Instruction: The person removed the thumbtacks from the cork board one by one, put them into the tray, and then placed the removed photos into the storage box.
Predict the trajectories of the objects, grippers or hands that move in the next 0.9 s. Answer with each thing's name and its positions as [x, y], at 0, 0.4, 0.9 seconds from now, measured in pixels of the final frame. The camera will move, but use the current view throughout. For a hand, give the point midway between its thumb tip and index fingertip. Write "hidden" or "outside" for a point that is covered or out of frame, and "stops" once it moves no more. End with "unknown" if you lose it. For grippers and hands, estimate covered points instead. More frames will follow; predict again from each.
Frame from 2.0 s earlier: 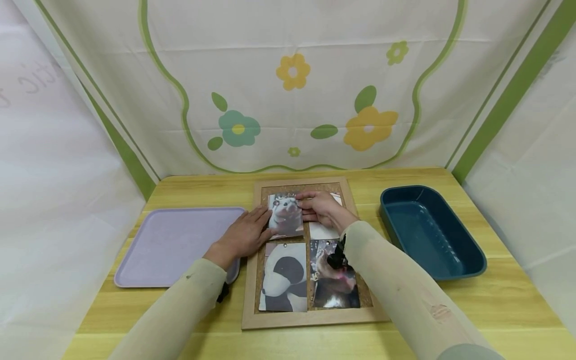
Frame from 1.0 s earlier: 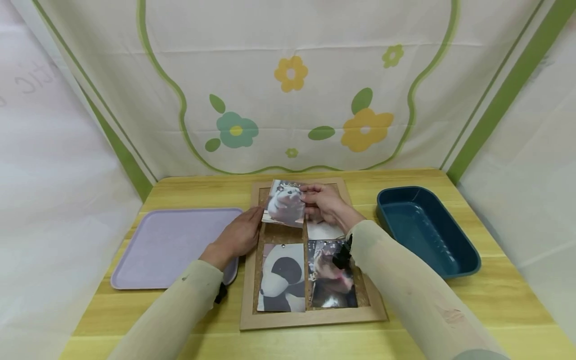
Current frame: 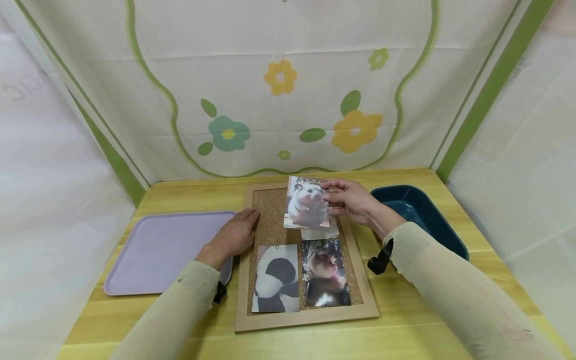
white hamster photo: [307, 203] [316, 206] [332, 208]
right hand: [323, 191] [332, 192] [345, 194]

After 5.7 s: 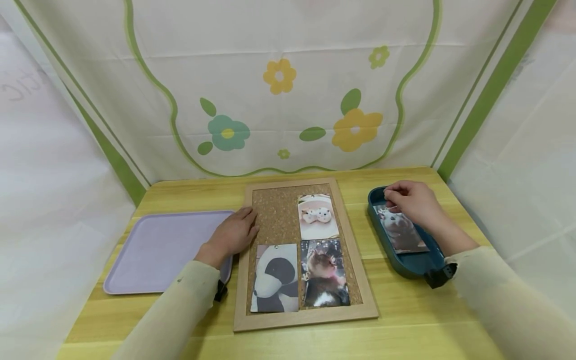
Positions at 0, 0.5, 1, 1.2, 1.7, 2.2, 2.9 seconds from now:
left hand: [254, 220] [259, 220] [273, 215] [283, 210] [300, 196] [307, 195] [314, 194]
right hand: [387, 192] [358, 193] [332, 211] [330, 217] [328, 225] stops

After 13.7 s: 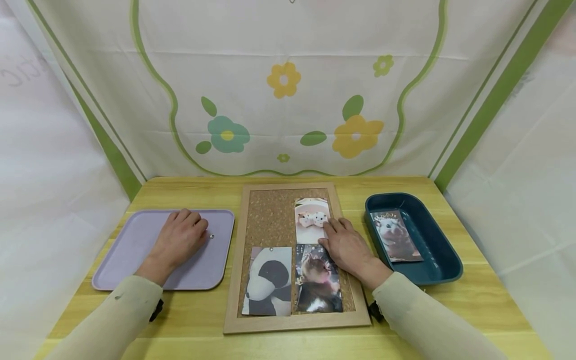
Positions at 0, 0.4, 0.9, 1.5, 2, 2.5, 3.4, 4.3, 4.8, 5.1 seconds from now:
left hand: [201, 231] [213, 221] [254, 213] [286, 214] [299, 218] [303, 225] stops
right hand: [323, 233] [323, 234] [324, 233] [323, 232] [326, 228] [328, 224] [329, 178] [336, 185] [328, 197] [327, 205]

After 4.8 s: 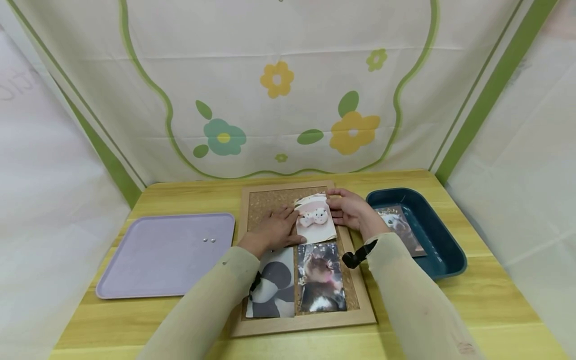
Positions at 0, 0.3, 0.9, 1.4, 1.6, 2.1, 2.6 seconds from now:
left hand: [303, 225] [303, 225] [301, 224] [286, 221] [276, 223] [268, 224] [268, 223]
right hand: [327, 195] [326, 203] stops

